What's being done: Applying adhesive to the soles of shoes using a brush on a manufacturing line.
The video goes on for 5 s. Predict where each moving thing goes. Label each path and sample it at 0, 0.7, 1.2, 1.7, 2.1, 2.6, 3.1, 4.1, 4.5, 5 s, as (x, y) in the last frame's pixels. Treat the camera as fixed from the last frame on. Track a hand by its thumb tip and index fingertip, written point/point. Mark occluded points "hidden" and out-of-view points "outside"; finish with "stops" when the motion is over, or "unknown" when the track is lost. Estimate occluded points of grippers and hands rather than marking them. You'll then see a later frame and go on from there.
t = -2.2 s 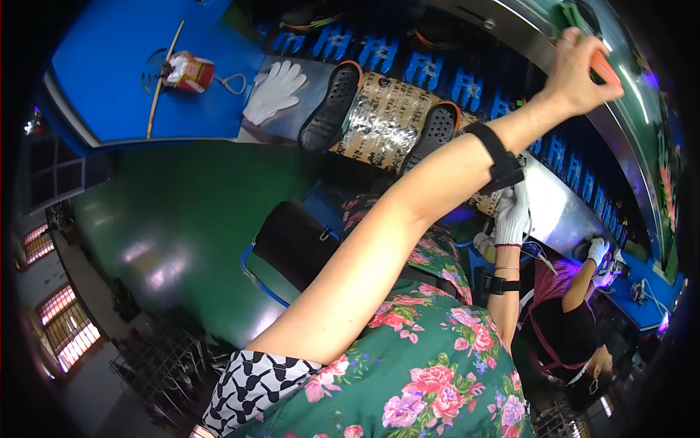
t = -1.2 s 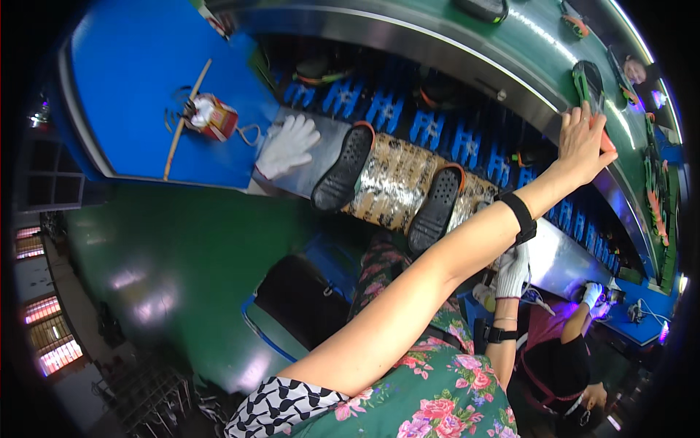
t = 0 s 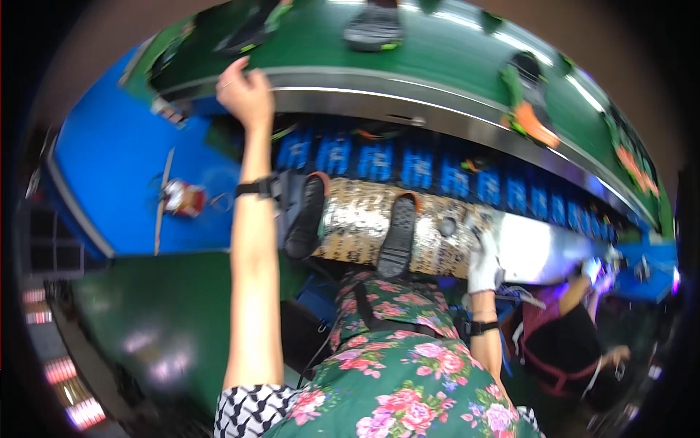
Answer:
black shoe sole with orange heel: (529, 99) (483, 82) (411, 92) (401, 86) (354, 155) (409, 258) (449, 248) (447, 236) (448, 246) (448, 226)
black-handled glue brush with tube: (476, 233) (470, 244) (482, 244) (485, 244) (497, 249) (487, 244) (512, 248) (520, 241) (524, 237) (503, 245)
left hand: (253, 69)/(244, 61) (517, 130)/(506, 102) (412, 134)/(405, 109) (441, 117)/(444, 115) (392, 203)/(410, 175) (420, 282)/(440, 257) (432, 219)/(490, 244) (440, 216)/(480, 219) (443, 225)/(484, 230) (430, 215)/(484, 220)
right hand: (485, 236)/(485, 227) (476, 242)/(475, 235) (487, 245)/(484, 236) (489, 242)/(485, 234) (499, 246)/(497, 236) (489, 256)/(493, 240) (512, 262)/(519, 243) unknown

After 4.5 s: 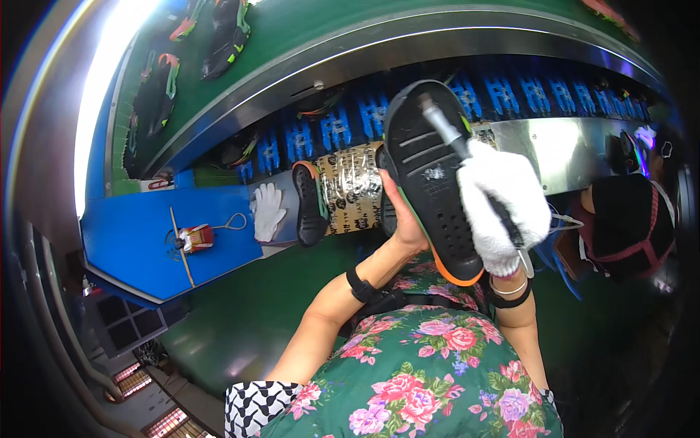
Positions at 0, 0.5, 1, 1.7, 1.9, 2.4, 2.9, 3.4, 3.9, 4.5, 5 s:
black shoe sole with orange heel: (434, 181) (428, 160) (409, 157) (391, 151) (387, 138) (375, 132) (365, 125) (363, 127) (359, 122) (369, 110) (365, 103)
black-handled glue brush with tube: (465, 151) (440, 171) (443, 192) (439, 187) (417, 211) (433, 197) (420, 216) (439, 216) (434, 226) (441, 222) (444, 226)
left hand: (378, 172)/(445, 154) (362, 167)/(429, 145) (362, 169)/(414, 149) (330, 151)/(418, 137) (327, 145)/(432, 157) (312, 137)/(417, 123) (294, 142)/(403, 113) (289, 140)/(400, 111) (285, 141)/(397, 112) (339, 125)/(415, 114) (310, 117)/(414, 108)
right hand: (458, 193)/(455, 180) (452, 206)/(452, 191) (453, 213)/(454, 197) (444, 222)/(440, 206) (430, 236)/(421, 219) (440, 232)/(436, 218) (431, 243)/(428, 233) (442, 236)/(445, 225) (443, 240)/(445, 227) (449, 241)/(451, 227) (452, 244)/(453, 232)

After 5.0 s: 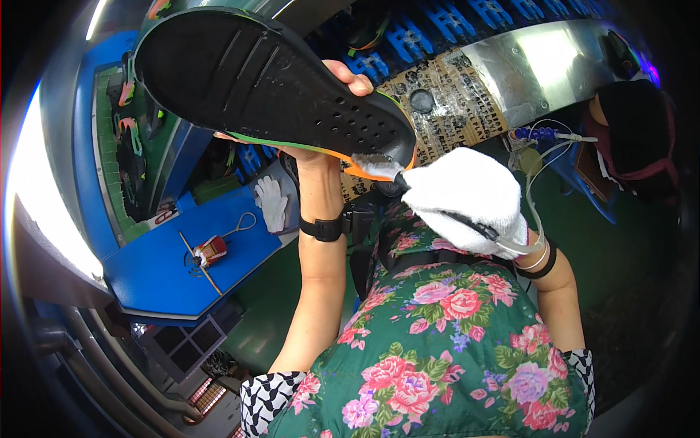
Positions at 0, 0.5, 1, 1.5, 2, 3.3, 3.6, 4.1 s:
black shoe sole with orange heel: (273, 88) (281, 88) (286, 85) (288, 83) (334, 75) (427, 103) (425, 117) (424, 133)
black-handled glue brush with tube: (409, 184) (393, 194) (421, 178) (441, 166) (426, 182) (418, 190) (419, 200) (456, 138)
left hand: (233, 123)/(324, 69) (235, 135)/(330, 61) (249, 115)/(331, 58) (251, 111)/(344, 60) (245, 100)/(379, 61) (359, 55)/(437, 87) (397, 64)/(439, 106) (408, 126)/(432, 118)
right hand: (427, 202)/(418, 190) (415, 216)/(405, 209) (432, 205)/(428, 195) (450, 187)/(449, 174) (441, 204)/(436, 192) (434, 210)/(426, 204) (433, 214)/(429, 206) (463, 155)/(457, 140)

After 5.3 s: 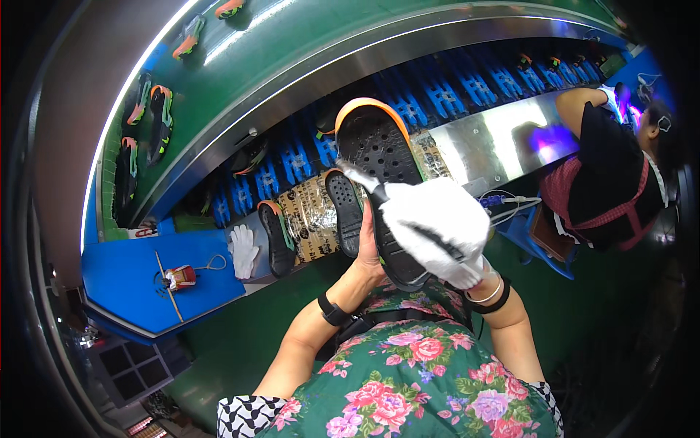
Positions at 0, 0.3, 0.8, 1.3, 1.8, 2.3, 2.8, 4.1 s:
black shoe sole with orange heel: (383, 175) (375, 168) (345, 148) (326, 140) (316, 136) (328, 136) (355, 145) (405, 173)
black-handled glue brush with tube: (385, 197) (381, 200) (385, 182) (381, 208) (378, 218) (395, 213) (377, 238) (372, 249)
left hand: (354, 204)/(407, 193) (349, 194)/(398, 186) (318, 164)/(380, 135) (303, 158)/(366, 122) (287, 150)/(349, 109) (284, 154)/(354, 110) (301, 141)/(371, 123) (354, 163)/(384, 164)
right hand: (405, 226)/(399, 212) (404, 221)/(396, 210) (399, 217)/(391, 203) (397, 223)/(396, 211) (388, 242)/(384, 227) (402, 226)/(400, 210) (389, 259)/(378, 252) (393, 267)/(380, 260)

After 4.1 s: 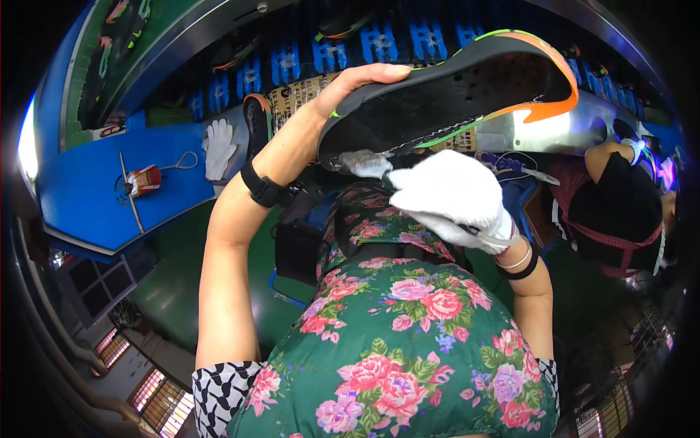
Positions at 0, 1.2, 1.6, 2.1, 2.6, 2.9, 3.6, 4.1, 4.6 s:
black shoe sole with orange heel: (448, 101) (392, 70) (330, 60) (276, 31) outside stops
black-handled glue brush with tube: (396, 180) (401, 181) (464, 177) (464, 163) (449, 159) (445, 155) (489, 153) (492, 157) (471, 147)
left hand: (397, 68)/(431, 82) (338, 62)/(406, 75) (288, 64)/(369, 64) (198, 69)/(335, 56) outside outside unknown
right hand: (415, 209)/(406, 197) (408, 193)/(408, 180) (483, 183)/(479, 163) (474, 165)/(469, 152) (455, 160)/(451, 149) (454, 157)/(447, 147) (494, 157)/(491, 150) (496, 163)/(494, 154) (483, 150)/(477, 141)

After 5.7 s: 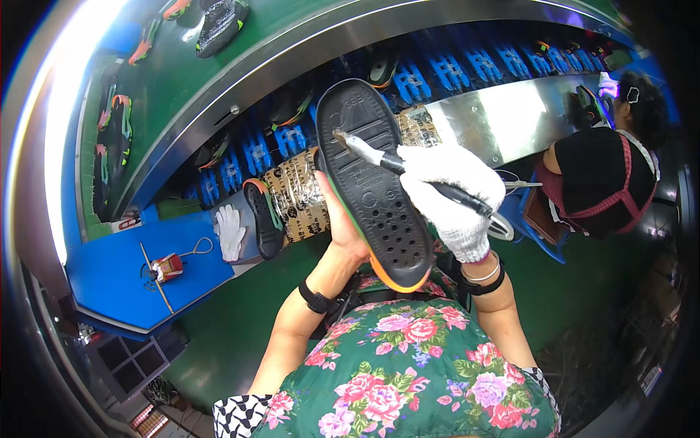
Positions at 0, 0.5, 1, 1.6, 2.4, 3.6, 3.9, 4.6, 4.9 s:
black shoe sole with orange heel: (372, 184) (365, 166) (356, 159) (340, 156) (338, 155) (313, 129) (304, 126) stops
black-handled glue brush with tube: (396, 164) (357, 168) (370, 151) (354, 199) (369, 193) (373, 209) stops
left hand: (308, 177)/(377, 155) (314, 181)/(378, 155) (332, 170)/(372, 156) (302, 179)/(355, 171) (277, 166)/(370, 157) (240, 162)/(335, 118) (232, 160)/(328, 112) (236, 150)/(325, 123) (245, 146)/(327, 123)
right hand: (412, 181)/(414, 169) (383, 198)/(366, 173) (384, 194)/(376, 169) (375, 217)/(369, 203) (379, 226)/(374, 214) (386, 219)/(383, 208) (384, 216)/(382, 206) (383, 222)/(382, 213) (384, 223)/(383, 211)

